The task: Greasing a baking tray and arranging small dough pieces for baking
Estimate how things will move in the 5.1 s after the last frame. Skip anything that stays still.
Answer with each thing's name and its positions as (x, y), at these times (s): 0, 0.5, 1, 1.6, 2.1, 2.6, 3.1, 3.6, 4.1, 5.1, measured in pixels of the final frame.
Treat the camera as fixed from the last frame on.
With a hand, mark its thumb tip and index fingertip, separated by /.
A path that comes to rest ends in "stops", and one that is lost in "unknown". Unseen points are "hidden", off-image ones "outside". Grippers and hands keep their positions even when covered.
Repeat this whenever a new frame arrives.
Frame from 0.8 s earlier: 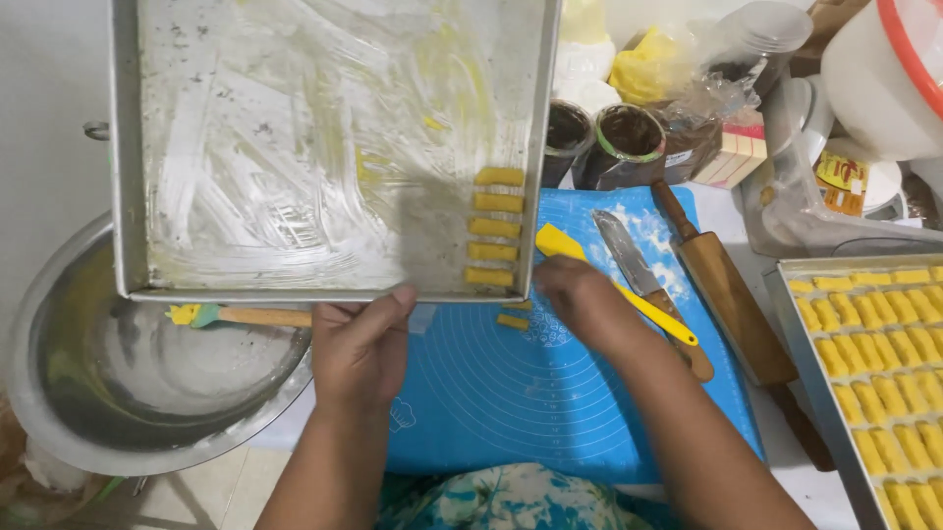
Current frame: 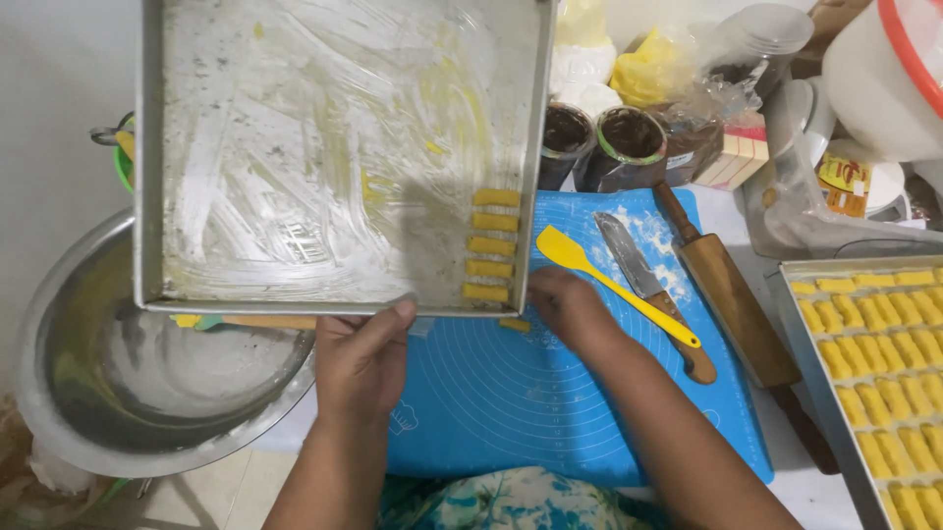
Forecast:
greased square metal baking tray: (345, 135) (451, 159) (454, 161) (336, 137) (358, 150) (436, 164) (465, 168) (405, 153) (302, 137) (450, 173)
small yellow dough piece: hidden hidden (569, 226) (504, 163) (509, 182) (564, 230) (584, 237) (551, 193) (477, 164) (574, 249)
small yellow dough piece: (514, 324) (514, 324) (514, 324) (514, 324) (562, 275) (638, 198) (584, 215) (556, 168) (476, 137) (580, 225)
left hand: (412, 313)/(384, 264) (479, 332)/(455, 271) (481, 334)/(452, 263) (412, 306)/(379, 252) (415, 315)/(385, 258) (466, 335)/(437, 271) (484, 342)/(455, 268) (440, 322)/(413, 263) (380, 317)/(343, 261) (470, 346)/(444, 285)
right hand: (522, 296)/(512, 280) (585, 230)/(571, 215) (585, 232)/(566, 208) (559, 299)/(540, 290) (525, 337)/(502, 323) (626, 214)/(633, 179) (593, 217)/(581, 209) (671, 181)/(662, 156) (509, 272)/(503, 258) (590, 211)/(583, 187)

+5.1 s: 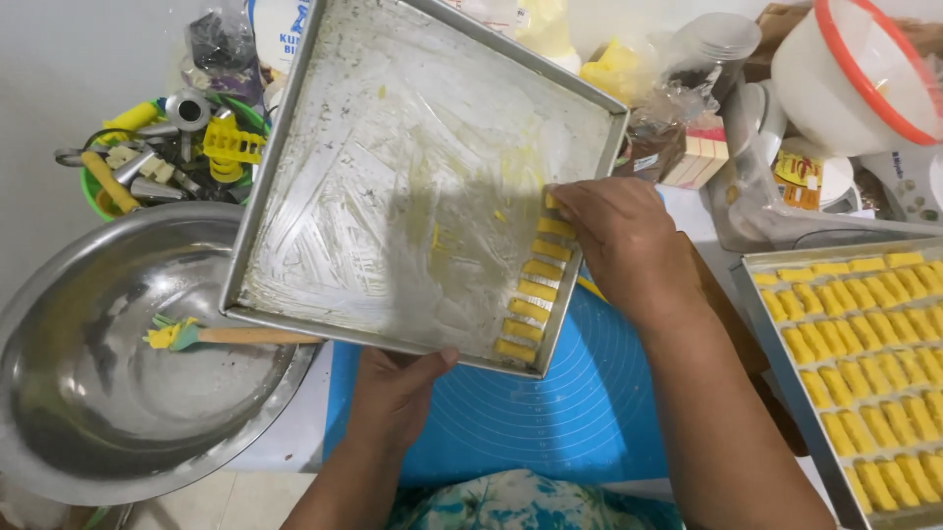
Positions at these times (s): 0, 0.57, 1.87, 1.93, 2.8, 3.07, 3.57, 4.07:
greased square metal baking tray: (427, 181) (436, 183) outside outside (913, 344) stops
small yellow dough piece: (551, 250) (560, 251) outside outside outside hidden hidden hidden
small yellow dough piece: (556, 227) (567, 228) outside outside outside hidden hidden hidden
small yellow dough piece: (553, 200) (573, 203) outside outside outside hidden hidden hidden
white plastic bowl with orange rim: (858, 74) (858, 74) (858, 74) (858, 74) (858, 74) (849, 75) (886, 41) (610, 306)
left hand: (453, 351)/(426, 292) (452, 355)/(425, 291) (498, 317)/(525, 291) (499, 316)/(526, 290) (479, 312)/(509, 297) (453, 307)/(485, 289) (450, 315)/(484, 294) (406, 313)/(387, 285)
right hand: (564, 212)/(556, 190) (662, 198)/(667, 153) outside outside unknown

